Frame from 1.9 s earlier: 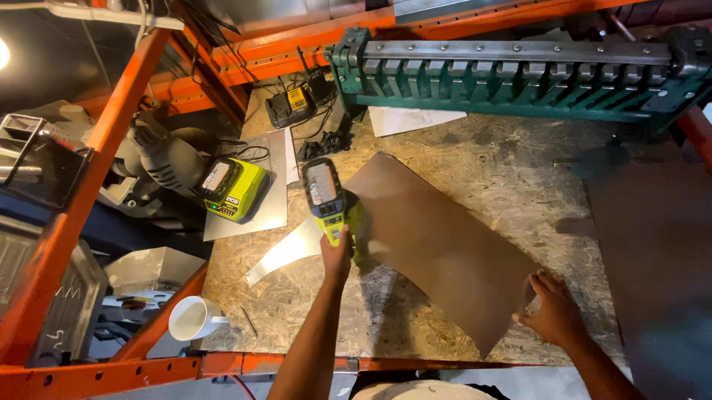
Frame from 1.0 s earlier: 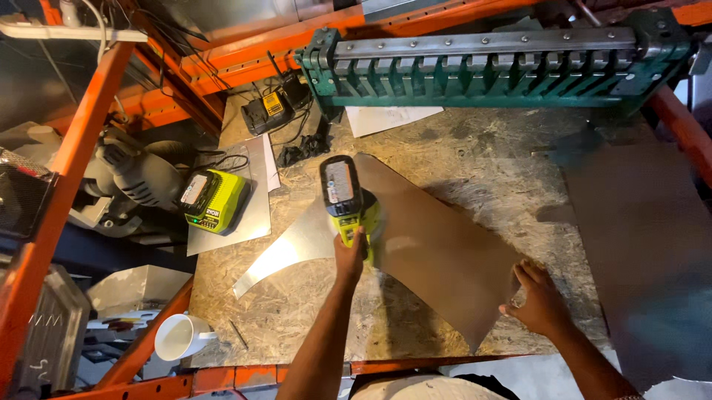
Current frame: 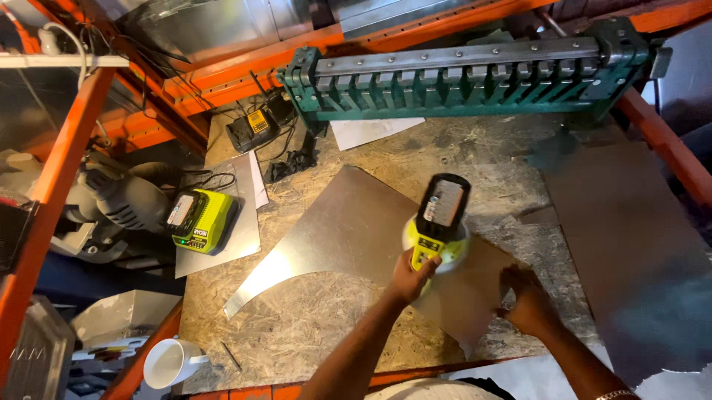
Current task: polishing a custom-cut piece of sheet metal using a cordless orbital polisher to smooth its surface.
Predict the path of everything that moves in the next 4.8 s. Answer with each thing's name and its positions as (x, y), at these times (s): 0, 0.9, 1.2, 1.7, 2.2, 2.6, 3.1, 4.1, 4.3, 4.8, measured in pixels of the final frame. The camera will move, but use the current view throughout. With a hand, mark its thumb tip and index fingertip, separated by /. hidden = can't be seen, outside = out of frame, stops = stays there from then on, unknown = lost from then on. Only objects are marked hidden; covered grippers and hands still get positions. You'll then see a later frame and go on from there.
green and black cordless orbital polisher: (438, 224) (387, 224) (349, 225) (285, 231) (285, 233) (329, 219) (400, 206) (472, 216) stops
left hand: (438, 258)/(435, 263) (387, 256)/(386, 262) (351, 256)/(351, 265) (299, 249)/(303, 262) (305, 252)/(306, 265) (341, 247)/(340, 259) (411, 238)/(408, 247) (475, 255)/(467, 260) stops
right hand: (494, 312)/(501, 272) (494, 310)/(502, 268) (494, 308)/(505, 265) (493, 309)/(504, 265) (493, 309)/(503, 265) (493, 309)/(503, 266) (494, 311)/(503, 270) (493, 311)/(548, 262) (496, 310)/(549, 261) (494, 312)/(534, 263)

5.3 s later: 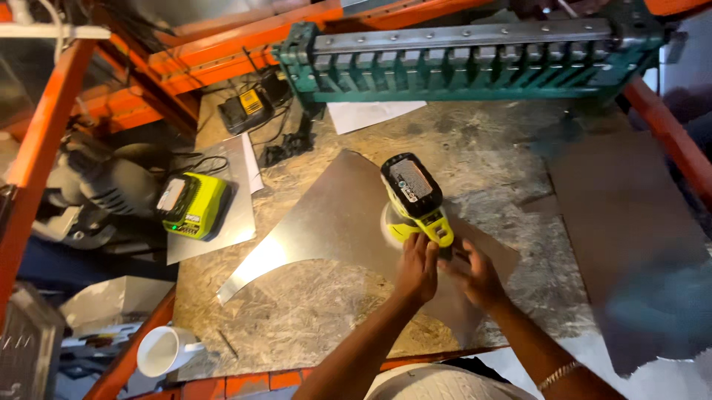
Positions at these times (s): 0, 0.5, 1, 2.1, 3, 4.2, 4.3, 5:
green and black cordless orbital polisher: (414, 202) (375, 224) (353, 232) (422, 261) (457, 295) (502, 266) (508, 257) (514, 240)
left hand: (431, 246)/(433, 239) (310, 230)/(299, 217) (309, 232)/(294, 219) unknown
right hand: (440, 264)/(448, 246) (397, 248)/(402, 227) (380, 258)/(381, 244) (453, 300)/(456, 294) (493, 337)/(492, 330) (524, 314)/(533, 308) (530, 305)/(538, 299) (530, 284)/(538, 283)

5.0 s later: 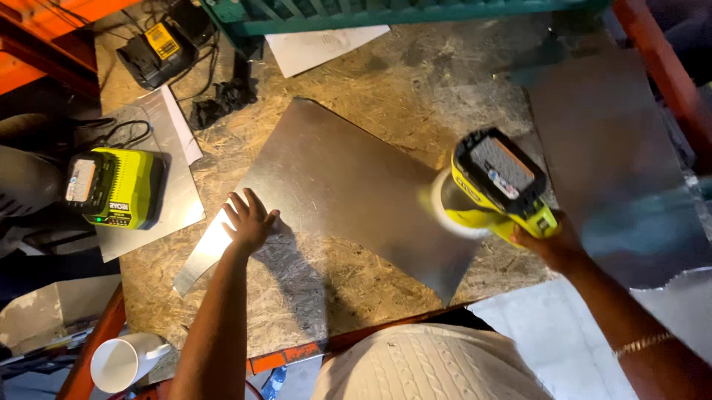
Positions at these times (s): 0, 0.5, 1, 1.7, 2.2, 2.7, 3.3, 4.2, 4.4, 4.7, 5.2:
green and black cordless orbital polisher: (494, 189) (473, 195) (439, 168) (395, 148) (434, 180) (470, 207) (415, 172) (332, 107) (309, 98) (288, 102) (323, 136)
right hand: (511, 235)/(519, 233) (487, 245)/(493, 235) (452, 218)/(458, 209) (412, 193)/(417, 186) (443, 230)/(450, 221) (477, 258)/(486, 249) (424, 220)/(433, 209) (348, 150)/(355, 145) (329, 141)/(336, 136) (312, 145)/(319, 138) (347, 174)/(354, 168)

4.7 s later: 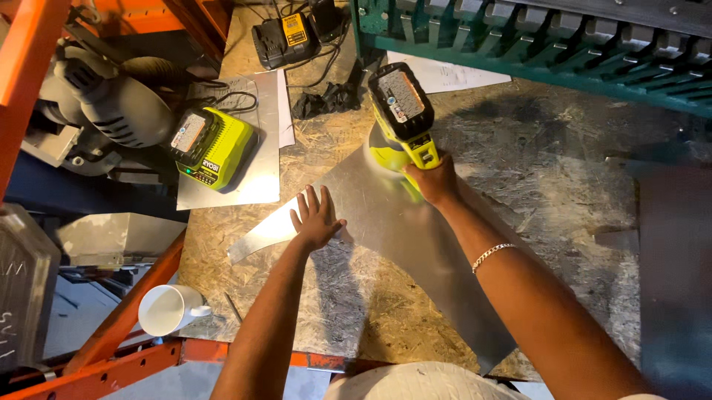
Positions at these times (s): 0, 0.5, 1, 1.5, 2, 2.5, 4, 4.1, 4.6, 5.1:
green and black cordless orbital polisher: (399, 122) (421, 164) (474, 211) (523, 261) (545, 300) (512, 286) (411, 144) (399, 141) (377, 159) (411, 206)
right hand: (407, 168)/(415, 164) (431, 207)/(439, 204) (485, 259)/(493, 258) (533, 315)/(543, 310) (552, 360)/(558, 354) (523, 342)/(527, 334) (417, 190)/(423, 186) (405, 185)/(412, 181) (389, 201)/(396, 202) (423, 251)/(429, 250)

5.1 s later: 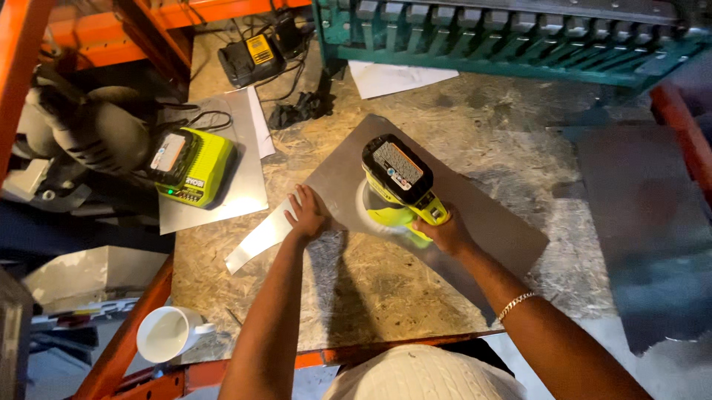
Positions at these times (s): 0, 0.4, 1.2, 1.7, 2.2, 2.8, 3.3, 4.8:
green and black cordless orbital polisher: (397, 186) (431, 199) (495, 235) (513, 276) (493, 273) (452, 223) (418, 195) (339, 152)
left hand: (327, 219)/(306, 186) (331, 217)/(306, 185) (333, 214)/(305, 185) (331, 216)/(303, 188) (332, 215)/(305, 187) (332, 214)/(303, 188) (327, 213)/(301, 195) (303, 237)/(284, 217)
right hand: (414, 225)/(420, 222) (448, 243)/(452, 239) (512, 285)/(517, 273) (532, 327)/(537, 318) (511, 322)/(515, 310) (470, 267)/(472, 258) (433, 239)/(437, 233) (356, 192)/(364, 194)

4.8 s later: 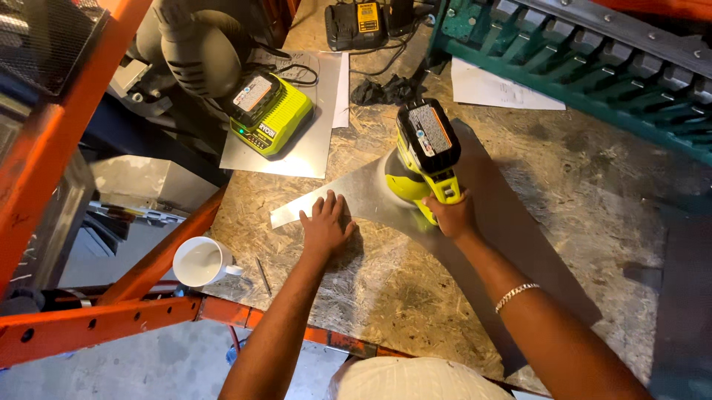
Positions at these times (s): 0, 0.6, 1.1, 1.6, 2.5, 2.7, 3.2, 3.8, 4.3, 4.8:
green and black cordless orbital polisher: (424, 153) (407, 171) (451, 199) (487, 234) (522, 293) (536, 306) (553, 353) (512, 286) (473, 222) (458, 187)
right hand: (425, 199)/(433, 204) (415, 217)/(422, 215) (450, 245)/(459, 245) (483, 279)/(489, 281) (522, 348)/(529, 340) (533, 365)/(541, 358) outside (514, 343)/(522, 333) (474, 274)/(480, 271) (452, 234)/(458, 236)

